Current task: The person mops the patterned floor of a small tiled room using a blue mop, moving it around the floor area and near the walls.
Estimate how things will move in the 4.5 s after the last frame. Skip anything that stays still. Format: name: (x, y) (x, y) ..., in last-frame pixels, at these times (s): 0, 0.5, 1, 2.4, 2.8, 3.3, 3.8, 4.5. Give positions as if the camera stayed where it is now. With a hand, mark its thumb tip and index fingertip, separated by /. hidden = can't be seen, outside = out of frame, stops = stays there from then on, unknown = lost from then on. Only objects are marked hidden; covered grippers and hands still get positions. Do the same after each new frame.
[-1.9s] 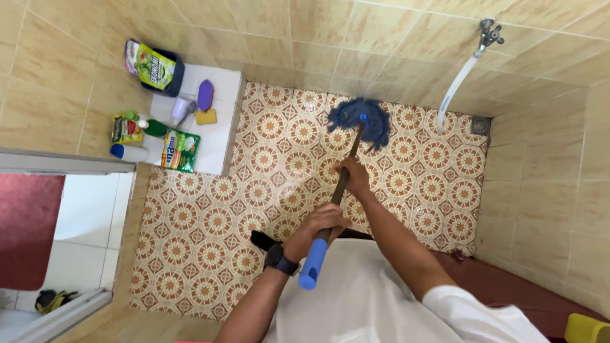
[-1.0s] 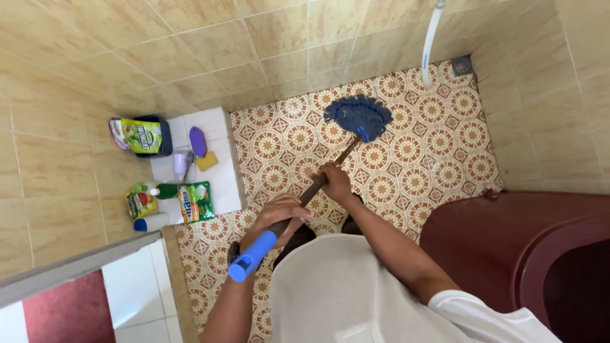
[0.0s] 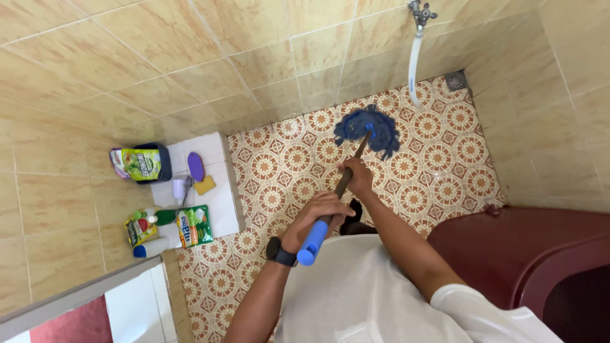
blue mop with dark handle: (357, 155) (372, 154) (380, 185) (433, 135) (430, 171) (432, 198) (470, 176) (466, 173)
left hand: (342, 220)/(352, 213) (355, 221)/(365, 215) (353, 239)/(361, 236) (419, 197)/(433, 192) (405, 225)/(422, 221) (418, 244)/(433, 246) (460, 220)/(469, 222) (438, 220)/(449, 219)
right hand: (338, 167)/(345, 164) (348, 170)/(354, 167) (349, 191)/(358, 196) (400, 152)/(409, 151) (393, 180)/(401, 182) (391, 203)/(395, 202) (430, 179)/(437, 183) (425, 181)/(433, 181)

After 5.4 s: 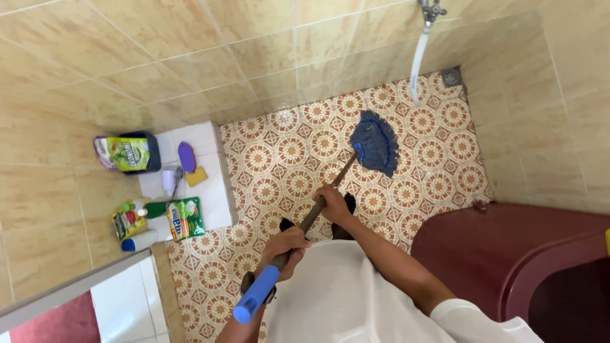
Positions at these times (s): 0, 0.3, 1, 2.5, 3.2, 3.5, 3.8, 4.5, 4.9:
blue mop with dark handle: (336, 182) (344, 160) (394, 146) (428, 181) (457, 176) (422, 185) (378, 192) (372, 188) (399, 169)
left hand: (303, 246)/(309, 245) (311, 215)/(313, 214) (379, 210)/(385, 208) (405, 224)/(410, 223) (431, 222)/(440, 222) (394, 236)/(401, 237) (347, 250)/(355, 251) (345, 245)/(348, 242) (376, 222)/(376, 219)
right hand: (312, 198)/(317, 198) (328, 184)/(325, 178) (368, 162)/(377, 163) (394, 188)/(399, 194) (422, 185)/(427, 181) (387, 192)/(390, 193) (349, 198)/(352, 197) (344, 202)/(354, 204) (371, 188)/(378, 190)

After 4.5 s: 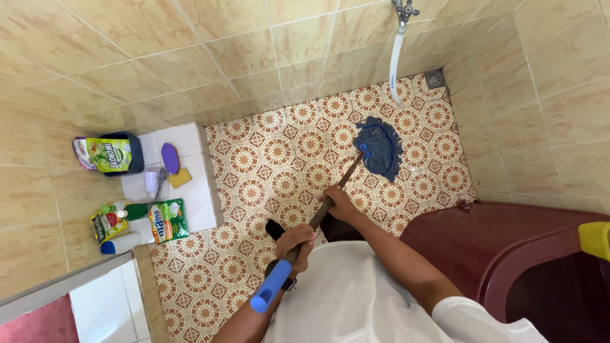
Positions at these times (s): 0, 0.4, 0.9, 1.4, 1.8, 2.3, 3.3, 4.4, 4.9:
blue mop with dark handle: (341, 184) (369, 165) (395, 151) (365, 174) (365, 197) (422, 184) (434, 175) (338, 173) (380, 147)
left hand: (311, 239)/(314, 236) (344, 217)/(344, 214) (387, 208)/(395, 202) (330, 204)/(340, 203) (322, 217)/(329, 212) (402, 227)/(410, 226) (418, 233)/(429, 233) (310, 233)/(311, 223) (373, 196)/(381, 191)
right hand: (318, 198)/(328, 200) (345, 185)/(353, 186) (372, 167)/(380, 158) (335, 183)/(338, 183) (332, 197)/(333, 195) (387, 185)/(391, 185) (394, 182)/(401, 177) (320, 194)/(321, 191) (370, 162)/(375, 143)

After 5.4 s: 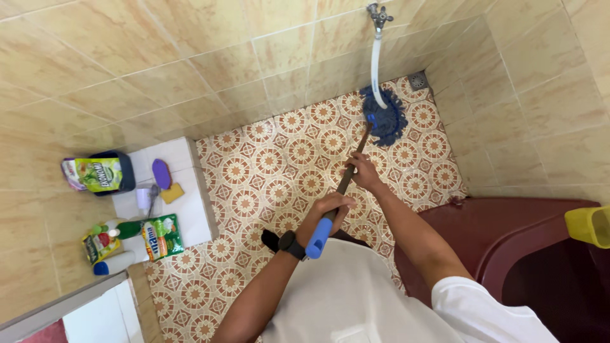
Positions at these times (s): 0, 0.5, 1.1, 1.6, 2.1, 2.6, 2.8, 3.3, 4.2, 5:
blue mop with dark handle: (359, 151) (315, 186) (332, 171) (366, 141) (352, 169) (351, 201) (360, 201) (404, 182) (396, 172) (419, 192)
left hand: (348, 205)/(356, 201) (289, 240)/(296, 238) (316, 226)/(318, 223) (358, 191)/(364, 186) (336, 224)/(342, 222) (324, 248)/(333, 248) (336, 250)/(345, 249) (386, 228)/(393, 229) (354, 197)/(361, 194) (396, 220)/(404, 221)
right hand: (341, 171)/(346, 161) (296, 202)/(301, 200) (319, 193)/(319, 189) (347, 154)/(353, 150) (329, 184)/(336, 186) (318, 210)/(327, 211) (324, 208)/(333, 212) (370, 189)/(370, 189) (357, 176)/(364, 182) (378, 193)/(379, 194)

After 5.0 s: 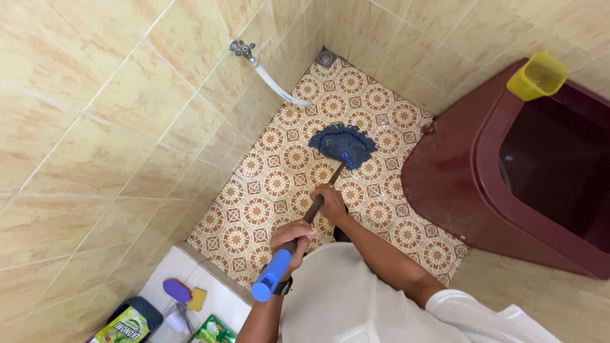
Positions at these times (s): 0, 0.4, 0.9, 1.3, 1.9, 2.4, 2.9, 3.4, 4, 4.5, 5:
blue mop with dark handle: (332, 182) (360, 143) (385, 140) (354, 165) (354, 180) (398, 142) (403, 134) (365, 177) (362, 188) (416, 149) (424, 142)
left hand: (309, 233)/(313, 232) (346, 189)/(352, 187) (383, 197)/(388, 191) (336, 220)/(342, 219) (331, 231)/(340, 228) (403, 199)/(409, 193) (393, 185)/(400, 183) (344, 228)/(350, 225) (356, 258)/(363, 256) (433, 213)/(440, 209) (424, 208)/(435, 203)
right hand: (315, 198)/(316, 198) (340, 158)/(345, 165) (362, 159)/(367, 156) (333, 179)/(338, 180) (328, 194)/(333, 195) (374, 157)/(379, 163) (377, 155)/(385, 155) (339, 189)/(346, 190) (343, 201)/(347, 198) (395, 160)/(398, 160) (395, 160)/(401, 153)

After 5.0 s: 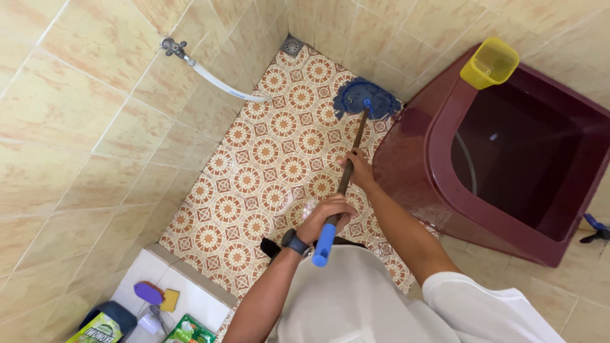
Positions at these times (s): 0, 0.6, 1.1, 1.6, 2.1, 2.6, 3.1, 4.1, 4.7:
blue mop with dark handle: (356, 147) (301, 206) (294, 217) (326, 180) (351, 154) (310, 199) (276, 227) (334, 156) (293, 204)
left hand: (346, 222)/(355, 217) (262, 276)/(271, 273) (263, 283)/(270, 285) (315, 251)/(318, 251) (341, 226)/(347, 223) (274, 274)/(279, 274) (237, 297)/(239, 298) (313, 218)/(318, 217) (254, 271)/(258, 270)
right hand: (339, 163)/(344, 155) (283, 216)/(289, 215) (276, 222)/(286, 229) (310, 194)/(314, 196) (335, 173)/(342, 171) (293, 209)/(301, 209) (264, 232)/(271, 233) (320, 168)/(325, 166) (282, 214)/(287, 211)

